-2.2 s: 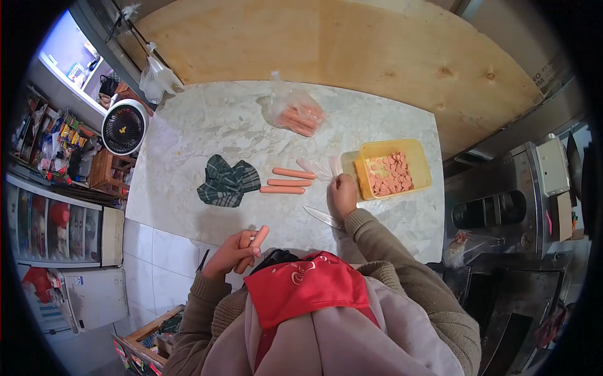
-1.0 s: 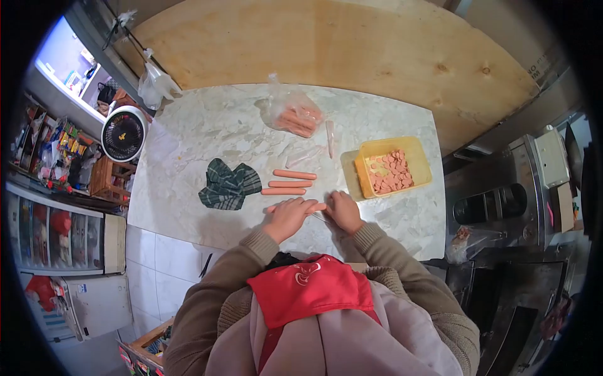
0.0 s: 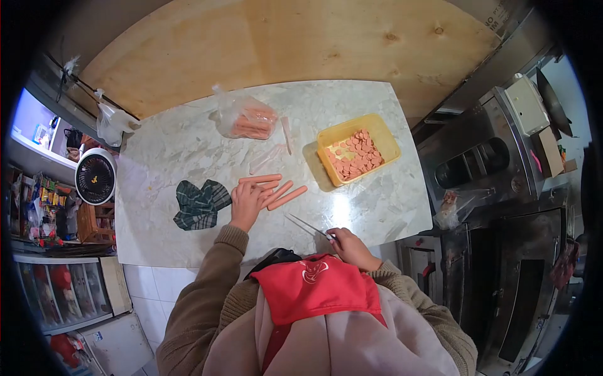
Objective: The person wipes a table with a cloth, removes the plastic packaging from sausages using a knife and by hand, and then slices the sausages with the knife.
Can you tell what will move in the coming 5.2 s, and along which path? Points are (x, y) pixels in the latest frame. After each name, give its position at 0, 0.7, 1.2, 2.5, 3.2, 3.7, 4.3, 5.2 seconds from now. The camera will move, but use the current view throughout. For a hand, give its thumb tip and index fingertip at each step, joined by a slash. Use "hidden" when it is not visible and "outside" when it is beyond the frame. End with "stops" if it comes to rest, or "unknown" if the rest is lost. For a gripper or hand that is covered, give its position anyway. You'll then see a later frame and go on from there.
kitchen knife: (315, 229) (291, 235) (281, 229) (262, 220) (274, 223) (291, 221) (297, 224) (297, 224)
pink sausage: (262, 195) (253, 221) (245, 227) (244, 228) (243, 227) (253, 237) (256, 239) (258, 255)
left hand: (262, 197)/(262, 190) (253, 230)/(258, 218) (254, 232)/(260, 218) (259, 230)/(258, 221) (245, 217)/(249, 207) (258, 235)/(256, 221) (263, 238)/(260, 227) (257, 234)/(257, 228)
right hand: (331, 241)/(329, 232) (317, 250)/(304, 235) (306, 240)/(295, 229) (275, 222)/(277, 219) (294, 230)/(286, 225) (306, 233)/(294, 227) (275, 226)/(273, 226) (269, 224)/(265, 223)

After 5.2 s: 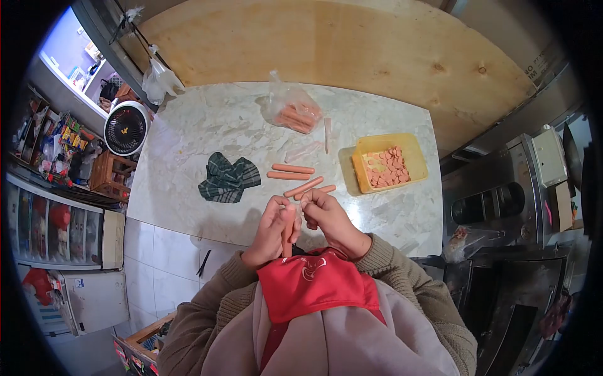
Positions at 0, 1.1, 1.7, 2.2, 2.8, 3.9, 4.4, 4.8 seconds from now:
kitchen knife: (321, 217) (321, 217) (321, 217) (321, 217) (321, 217) (309, 223) (305, 221) (302, 215)
pink sausage: (287, 230) (284, 224) (272, 227) (192, 195) (293, 182) stops
pink sausage: (288, 176) (288, 176) (288, 176) (288, 176) (288, 176) (277, 172) (267, 207) (267, 204)
clear plastic sausage casing: (300, 206) (290, 219) (285, 230) (317, 189) (320, 150) stops
left hand: (290, 211)/(291, 205) (287, 217)/(284, 205) (242, 192)/(250, 199) (165, 185)/(173, 187) (308, 181)/(311, 172) (278, 186)/(280, 180) (272, 215)/(279, 205) (275, 210)/(281, 206)
right hand: (303, 205)/(299, 203) (291, 213)/(294, 222) (282, 228)/(289, 236) (331, 190)/(331, 196) (333, 193)/(334, 184) (329, 244)/(322, 225) (328, 240)/(318, 226) (325, 236)/(315, 222)

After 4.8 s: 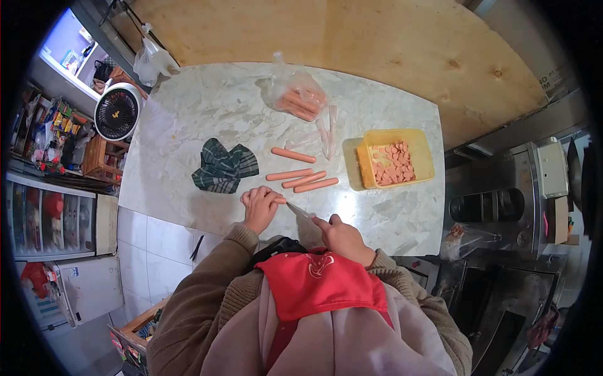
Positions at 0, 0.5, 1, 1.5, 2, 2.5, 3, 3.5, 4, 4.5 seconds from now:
kitchen knife: (303, 212) (302, 212) (302, 213) (295, 212) (289, 209) (286, 203) (307, 210) (281, 202) stops
pink sausage: (266, 199) (265, 199) (264, 200) (261, 200) (259, 207) (263, 207) (252, 246) (273, 246) (280, 241) (284, 249)
left hand: (274, 203)/(280, 199) (277, 205)/(277, 200) (279, 210)/(280, 204) (280, 209)/(279, 202) (279, 206)/(279, 199) (274, 204)/(272, 195) (271, 217)/(277, 205) (289, 220)/(281, 205) (290, 221)/(286, 210) (287, 220)/(289, 214)
right hand: (326, 235)/(316, 219) (327, 235)/(317, 219) (324, 235)/(314, 218) (305, 232)/(305, 222) (298, 228)/(299, 224) (301, 218)/(299, 213) (324, 226)/(315, 215) (309, 220)/(303, 205) (301, 217)/(301, 214) (300, 213)/(297, 213)

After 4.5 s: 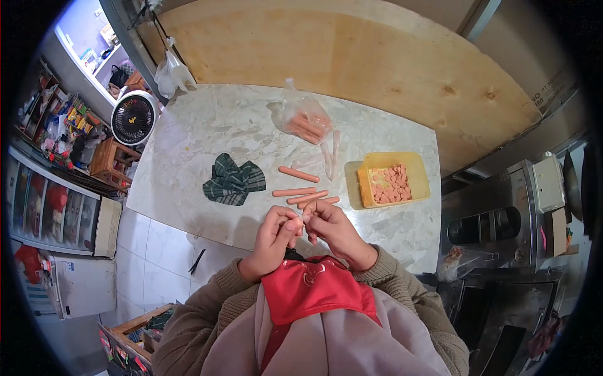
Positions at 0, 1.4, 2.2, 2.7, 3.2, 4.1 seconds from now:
kitchen knife: (287, 211) (287, 211) (287, 211) (287, 211) (287, 211) (317, 233)
pink sausage: (293, 228) (278, 229) (244, 210) (148, 197) (262, 203) (302, 183)
clear plastic sausage casing: (302, 216) (290, 219) (278, 229) (265, 223) (336, 152) (341, 152)
left hand: (293, 223)/(294, 219) (269, 201)/(283, 205) (208, 176)/(217, 184) (114, 190)/(123, 193) (248, 180)/(251, 174) (301, 175)/(303, 174)
right hand: (305, 217)/(302, 218) (292, 220)/(294, 224) (285, 231)/(289, 234) (300, 220)/(300, 222) (347, 159)/(343, 155) (332, 253)/(332, 242)

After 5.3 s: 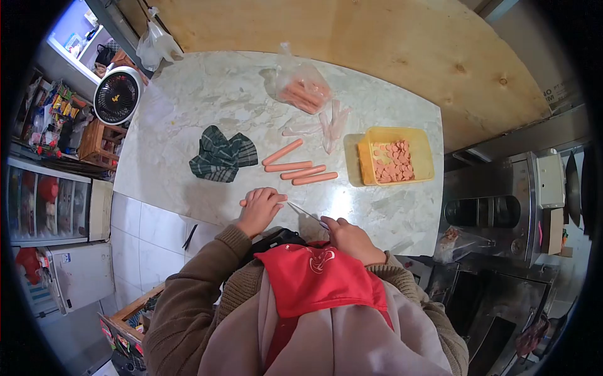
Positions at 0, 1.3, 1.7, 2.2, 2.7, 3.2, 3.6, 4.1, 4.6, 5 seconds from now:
kitchen knife: (309, 215) (294, 194) (291, 194) (309, 212) stops
pink sausage: (265, 199) (262, 195) (272, 185) (287, 206) (287, 212) (285, 220) (287, 225) (281, 225) (270, 225) (262, 206)
clear plastic sausage casing: hidden hidden hidden hidden hidden hidden hidden (296, 212) (281, 218) (288, 235)
left hand: (277, 203)/(281, 199) (281, 198)/(281, 192) (281, 189)/(281, 180) (286, 205)/(288, 195) (293, 215)/(289, 203) (292, 222)/(287, 209) (292, 226)/(292, 214) (279, 213)/(289, 207) (254, 178)/(266, 191) (232, 161)/(241, 174)
right hand: (331, 234)/(324, 220) (310, 201)/(309, 198) (307, 198)/(308, 197) (321, 220)/(315, 214) (307, 213)/(304, 207) (301, 214)/(299, 214) (295, 210)/(292, 209) (300, 201)/(301, 203) (284, 225)/(285, 224) (294, 238)/(297, 238)

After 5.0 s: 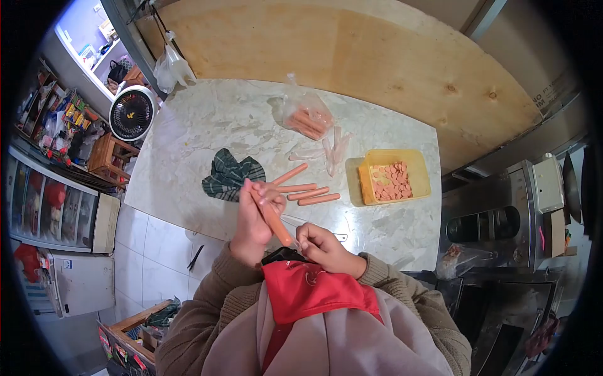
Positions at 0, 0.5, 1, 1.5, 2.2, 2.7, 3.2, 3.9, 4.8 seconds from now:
kitchen knife: (316, 230) (316, 230) (316, 230) (313, 222) (353, 207) (343, 212) (341, 205) (337, 206) (330, 202)
pink sausage: (319, 199) (319, 199) (319, 199) (319, 199) (319, 199) (320, 205) (321, 210) stops
pink sausage: (308, 194) (308, 194) (308, 194) (308, 194) (315, 191) (321, 197) (321, 203) stops
pink sausage: (296, 188) (296, 188) (296, 188) (296, 188) (315, 181) (323, 189) (324, 194) (320, 197) (319, 197)
pink sausage: (289, 175) (289, 175) (289, 175) (281, 180) (300, 172) (312, 182) (318, 184) stops
pink sausage: (271, 218) (213, 186) (296, 185) (309, 179) (307, 180) (316, 186) stops
clear plastic sausage casing: (295, 243) (316, 185) (334, 160) (334, 155) stops
left hand: (246, 177)/(254, 188) (192, 173)/(201, 176) (300, 187)/(299, 180) (309, 179)/(310, 174) (302, 200)/(297, 172) (312, 217)/(310, 185) (313, 218)/(315, 186) (316, 223)/(307, 185) (318, 217)/(310, 185)
right hand: (301, 246)/(304, 246) (355, 202)/(355, 204) (341, 173)/(337, 174) (325, 240)/(326, 231) (351, 234)/(354, 220) (342, 235)/(343, 221) (343, 227)/(344, 212) (336, 232)/(336, 217) (331, 230)/(332, 210)

